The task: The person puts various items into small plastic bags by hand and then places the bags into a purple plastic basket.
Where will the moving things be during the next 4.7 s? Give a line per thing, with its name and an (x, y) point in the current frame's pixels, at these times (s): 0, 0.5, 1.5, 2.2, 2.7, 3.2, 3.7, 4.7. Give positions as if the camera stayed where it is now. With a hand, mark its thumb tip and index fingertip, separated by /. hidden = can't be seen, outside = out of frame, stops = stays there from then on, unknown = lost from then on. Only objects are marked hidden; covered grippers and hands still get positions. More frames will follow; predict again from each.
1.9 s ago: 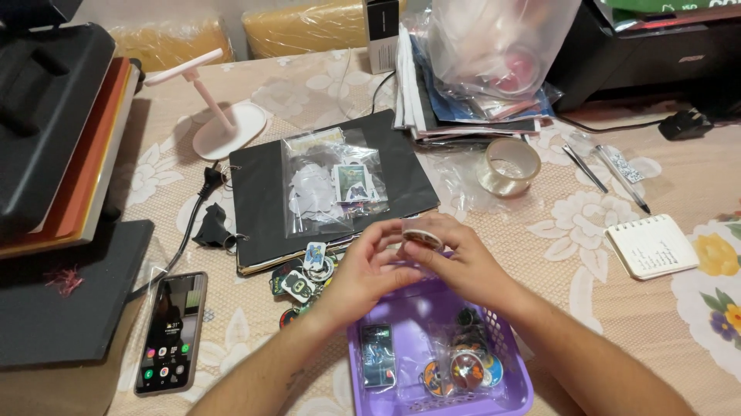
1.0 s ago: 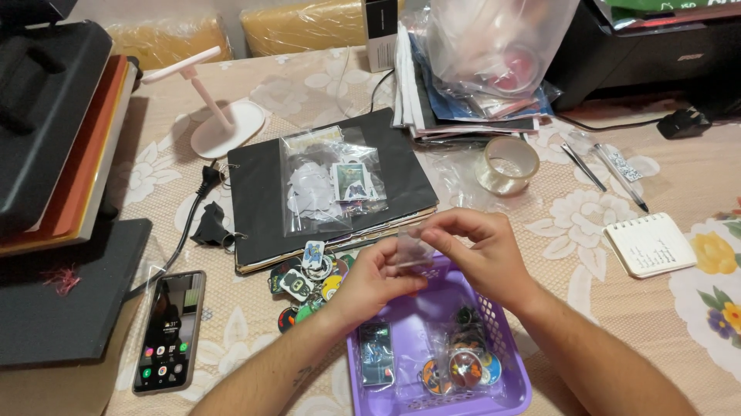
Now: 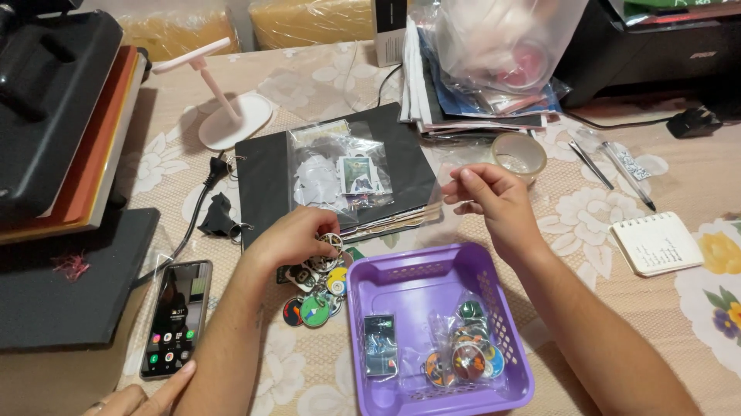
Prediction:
green tag keychain: (470, 311) (470, 311) (470, 311) hidden hidden hidden hidden (435, 251)
small clear plastic bag: (424, 201) (434, 191) (477, 183) hidden hidden hidden hidden hidden
small clear plastic bag: hidden hidden hidden hidden hidden hidden (445, 309) (424, 252)
left hand: (335, 254)/(333, 238) (412, 201)/(402, 190) (473, 193)/(470, 167) (419, 349)/(412, 325) (440, 348)/(421, 315) (437, 349)/(428, 317) (431, 341)/(430, 310) (425, 272)/(417, 245)
right hand: (465, 171)/(454, 174) (457, 173)/(450, 172) (486, 169)/(508, 178) (440, 305)/(435, 305) (463, 293)/(464, 303) (473, 291)/(473, 302) (458, 300)/(456, 297) (445, 263)/(437, 240)

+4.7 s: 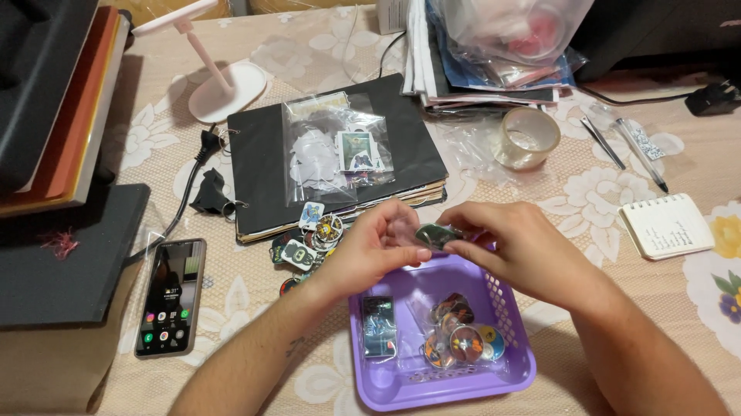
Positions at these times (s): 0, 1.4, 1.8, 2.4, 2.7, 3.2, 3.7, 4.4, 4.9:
green tag keychain: (438, 235) (440, 227) (440, 233) (440, 250) (365, 218) (319, 246) stops
small clear plastic bag: (426, 235) (437, 233) (437, 237) (448, 224) (496, 178) (504, 152) (484, 158) (480, 154) (488, 166)
left hand: (427, 255)/(419, 228) (439, 265)/(445, 254) (437, 272)/(441, 253) (437, 277)/(441, 259) (369, 240)/(373, 230) (309, 229)/(300, 217) (459, 179)/(467, 174) (457, 163)/(466, 152) (471, 166)/(481, 155)
right hand: (448, 247)/(440, 223) (457, 209)/(447, 204) (457, 207)/(444, 208) (475, 193)/(469, 200) (546, 145)/(547, 147) (538, 130)/(539, 125) (507, 139)/(508, 132) (504, 150)/(515, 134) (509, 148)/(529, 162)

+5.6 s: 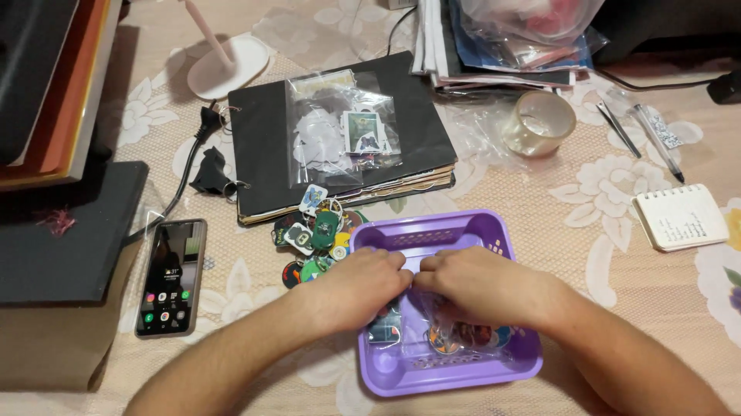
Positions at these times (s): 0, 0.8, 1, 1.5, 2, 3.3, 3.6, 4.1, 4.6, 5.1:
dark oval keychain with orange print: (449, 271) (441, 242) (444, 232) (454, 223) (432, 252) hidden hidden hidden hidden hidden
black oval keychain with orange figure: hidden (442, 263) (447, 272) (459, 279) stops
small clear plastic bag: hidden (439, 233) (430, 232) (444, 233) (437, 231) (480, 154) (457, 177) (454, 185) (462, 171) (515, 104)
left hand: (381, 311)/(396, 286) (432, 244)/(425, 227) (436, 258)/(430, 221) (440, 257)/(440, 246) (445, 267)/(450, 247) (426, 177)/(424, 168) (431, 188)/(433, 176) (417, 179)/(414, 165) (421, 180)/(409, 175) (477, 106)/(484, 93)
right hand: (439, 309)/(428, 293) (438, 246)/(437, 220) (451, 239)/(452, 234) (462, 210)/(452, 203) (449, 212)/(443, 210) (548, 120)/(549, 102) (492, 159)/(486, 155) (499, 170)/(497, 170) (525, 129)/(522, 142) (515, 133)/(534, 141)

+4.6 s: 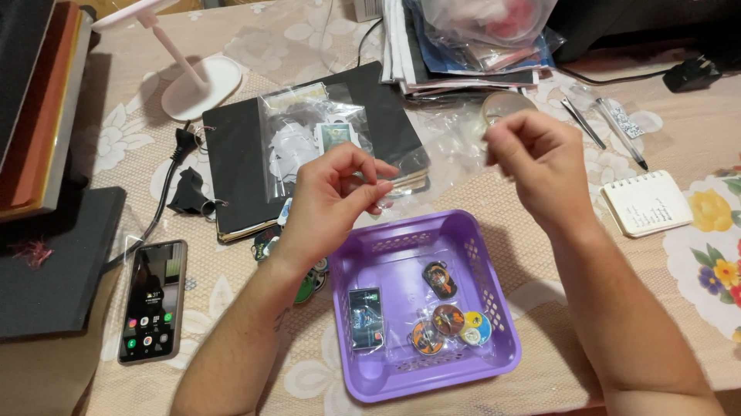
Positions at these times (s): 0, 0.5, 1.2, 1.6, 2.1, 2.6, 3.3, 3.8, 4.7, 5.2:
black oval keychain with orange figure: (439, 280) (439, 280) (439, 280) (439, 280) (435, 280) (411, 218) (412, 230) (326, 196) hidden hidden
small clear plastic bag: (428, 173) (481, 105) (467, 145) hidden hidden hidden hidden hidden hidden hidden
small clear plastic bag: (437, 277) (437, 277) (437, 277) (437, 277) (435, 282) (406, 223) (417, 214) (454, 153) (406, 208) (419, 192)
left hand: (390, 185)/(378, 181) (445, 109)/(452, 96) (452, 142)/(453, 130) (460, 227)/(460, 216) (437, 277)/(432, 278) (428, 240)/(425, 226) (424, 254)/(434, 229) (326, 202)/(299, 213) (396, 237)/(404, 228) (389, 222)/(394, 213)
right hand: (487, 129)/(485, 141) (486, 132)/(505, 139) (521, 114)/(521, 133) (486, 131)/(504, 127) (424, 201)/(417, 184) (419, 222)/(428, 222) (425, 198)/(428, 194) (490, 135)/(497, 138) (405, 201)/(401, 160) (448, 164)/(448, 164)

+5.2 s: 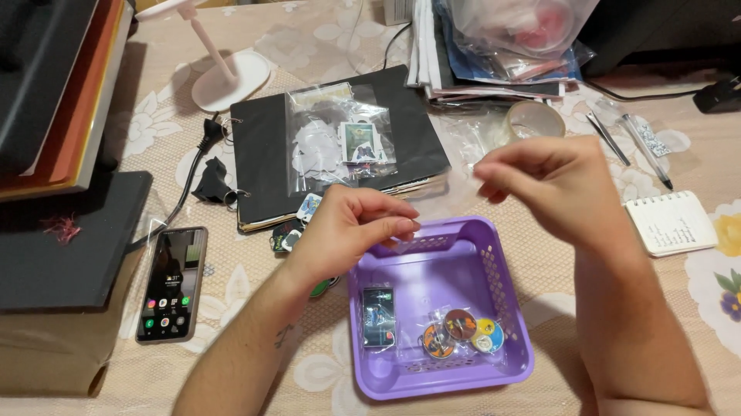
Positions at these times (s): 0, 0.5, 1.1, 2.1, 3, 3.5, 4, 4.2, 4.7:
round brown keychain: (460, 325) (460, 325) (460, 325) (458, 273) (449, 208) (449, 219) (453, 216) (448, 222) (425, 220)
small clear plastic bag: (446, 196) (517, 108) (495, 151) hidden hidden hidden hidden hidden hidden
small clear plastic bag: (455, 324) (455, 324) (455, 324) (453, 280) (442, 216) (445, 225) (449, 221) (445, 226) (424, 223)
left hand: (412, 225)/(417, 216) (490, 108)/(495, 115) (488, 144)/(484, 135) (459, 273)/(458, 262) (435, 231)/(441, 218) (456, 253)/(461, 213) (448, 254)/(456, 236) (451, 249)/(456, 234) (445, 240)/(443, 218)
right hand: (477, 172)/(476, 171) (513, 151)/(524, 145) (522, 142)/(537, 153) (443, 222)/(433, 194) (441, 209)/(456, 206) (448, 212)/(450, 205) (446, 204)/(443, 189) (442, 209)/(427, 194) (432, 211)/(426, 209)

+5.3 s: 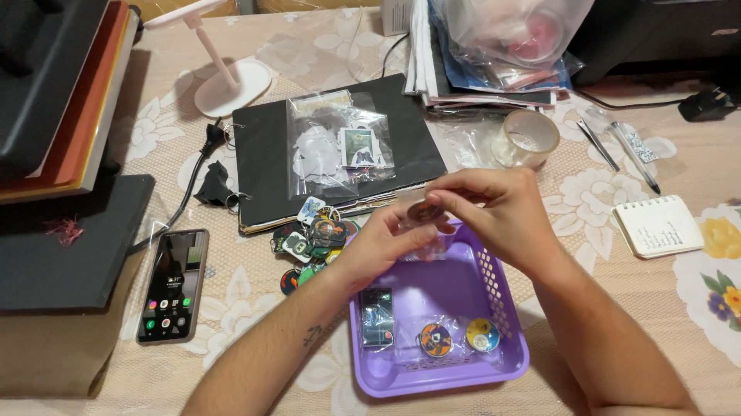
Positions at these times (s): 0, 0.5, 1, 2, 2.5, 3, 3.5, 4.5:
round brown keychain: (424, 211) (440, 162) (454, 156) (447, 161) (424, 176) (428, 171) (387, 155) (331, 215)
small clear plastic bag: (421, 220) (416, 158) (420, 161) (425, 166) (408, 179) (425, 173) (457, 137) (399, 206)
left hand: (443, 232)/(445, 217) (400, 171)/(401, 159) (394, 174)/(367, 163) (381, 183)/(409, 163) (420, 197)/(420, 170) (425, 205)/(427, 170) (396, 175)/(381, 169) (380, 231)/(347, 153)
right hand: (435, 194)/(428, 187) (463, 163)/(466, 153) (474, 142)/(482, 128) (466, 148)/(475, 141) (439, 172)/(447, 152) (444, 161)/(446, 150) (510, 120)/(514, 120) (432, 188)/(429, 178)

